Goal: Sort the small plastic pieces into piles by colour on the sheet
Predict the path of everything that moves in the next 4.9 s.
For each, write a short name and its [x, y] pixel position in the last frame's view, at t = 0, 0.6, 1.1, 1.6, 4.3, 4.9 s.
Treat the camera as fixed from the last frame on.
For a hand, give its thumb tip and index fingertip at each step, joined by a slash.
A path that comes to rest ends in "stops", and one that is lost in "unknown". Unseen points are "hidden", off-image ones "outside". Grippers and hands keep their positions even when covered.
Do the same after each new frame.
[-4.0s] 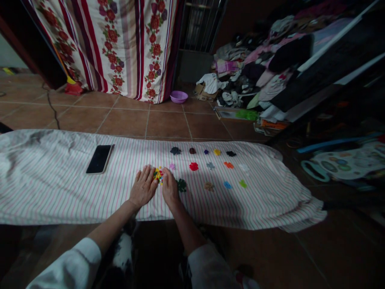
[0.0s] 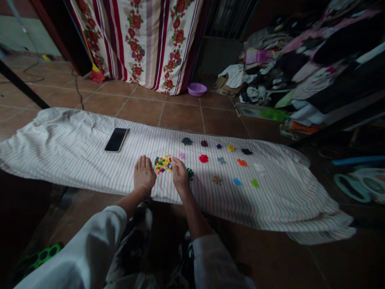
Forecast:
small yellow plastic piece: hidden hidden hidden [167, 152] [230, 153] hidden
right hand: [174, 164]/[170, 158] [174, 160]/[169, 156] [170, 154]/[165, 154] [169, 153]/[165, 153] [232, 156]/[226, 153] unknown

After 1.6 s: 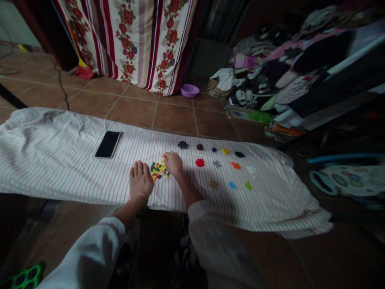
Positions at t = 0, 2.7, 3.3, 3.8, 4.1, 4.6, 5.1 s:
small yellow plastic piece: [164, 157] [225, 156] hidden hidden hidden hidden hidden
right hand: [165, 158]/[161, 158] [227, 160]/[221, 156] unknown

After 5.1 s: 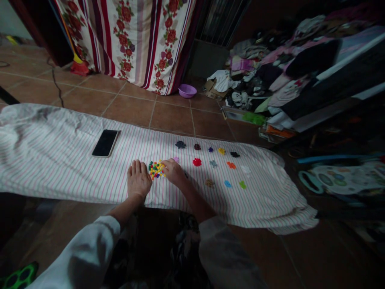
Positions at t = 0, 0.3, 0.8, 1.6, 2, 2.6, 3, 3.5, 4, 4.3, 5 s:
small yellow plastic piece: hidden hidden [154, 164] [181, 158] [218, 151] [224, 152] [223, 151] hidden hidden hidden hidden
right hand: [164, 167]/[160, 164] [161, 167]/[158, 166] [158, 168]/[154, 167] [183, 159]/[180, 160] [220, 154]/[216, 150] [227, 154]/[223, 150] [227, 154]/[222, 149] [207, 153]/[201, 149] [163, 177]/[158, 175] [158, 178]/[155, 174] [161, 170]/[158, 169]

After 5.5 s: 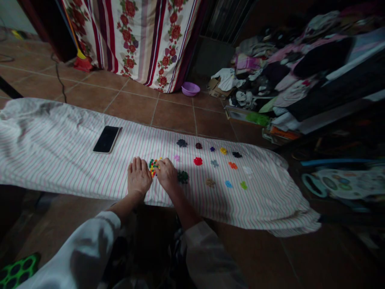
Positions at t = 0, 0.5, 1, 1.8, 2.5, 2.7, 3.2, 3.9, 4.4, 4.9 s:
small green plastic piece: hidden hidden [154, 164] [160, 162] [185, 160] [190, 166] [188, 174] hidden hidden hidden
right hand: [156, 168]/[156, 166] [156, 167]/[156, 166] [156, 166]/[155, 166] [163, 164]/[158, 162] [187, 163]/[184, 159] [192, 169]/[187, 165] [192, 176]/[188, 172] [191, 179]/[185, 172] [192, 180]/[186, 171] [187, 184]/[186, 170]

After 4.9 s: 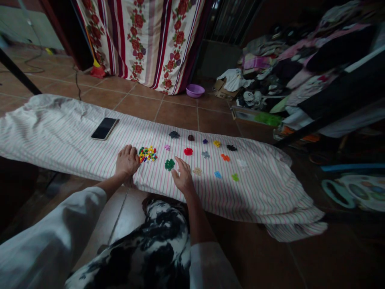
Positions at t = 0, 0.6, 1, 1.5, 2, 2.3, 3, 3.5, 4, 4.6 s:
small green plastic piece: hidden hidden hidden hidden hidden hidden hidden hidden [156, 155] [177, 160]
right hand: [175, 171]/[175, 158] [171, 173]/[171, 159] [171, 173]/[173, 160] [173, 172]/[175, 161] [173, 170]/[176, 161] [173, 168]/[177, 160] [172, 161]/[170, 161] [158, 158]/[155, 158] [158, 158]/[155, 158] [179, 161]/[176, 158]

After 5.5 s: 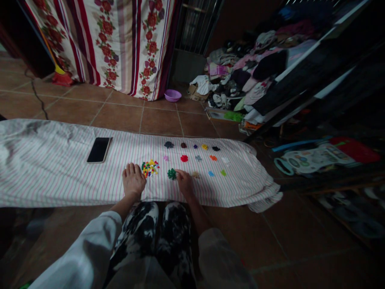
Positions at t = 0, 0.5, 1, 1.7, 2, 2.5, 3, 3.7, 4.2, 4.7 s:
small light blue plastic piece: hidden hidden hidden hidden hidden hidden [156, 164] [183, 166] [209, 169] [215, 172]
right hand: [178, 175]/[174, 171] [180, 176]/[175, 171] [171, 170]/[166, 168] [158, 166]/[154, 165] [156, 167]/[155, 165] [155, 166]/[154, 166] [160, 166]/[156, 165] [184, 168]/[181, 166] [211, 172]/[207, 169] [218, 175]/[214, 171]

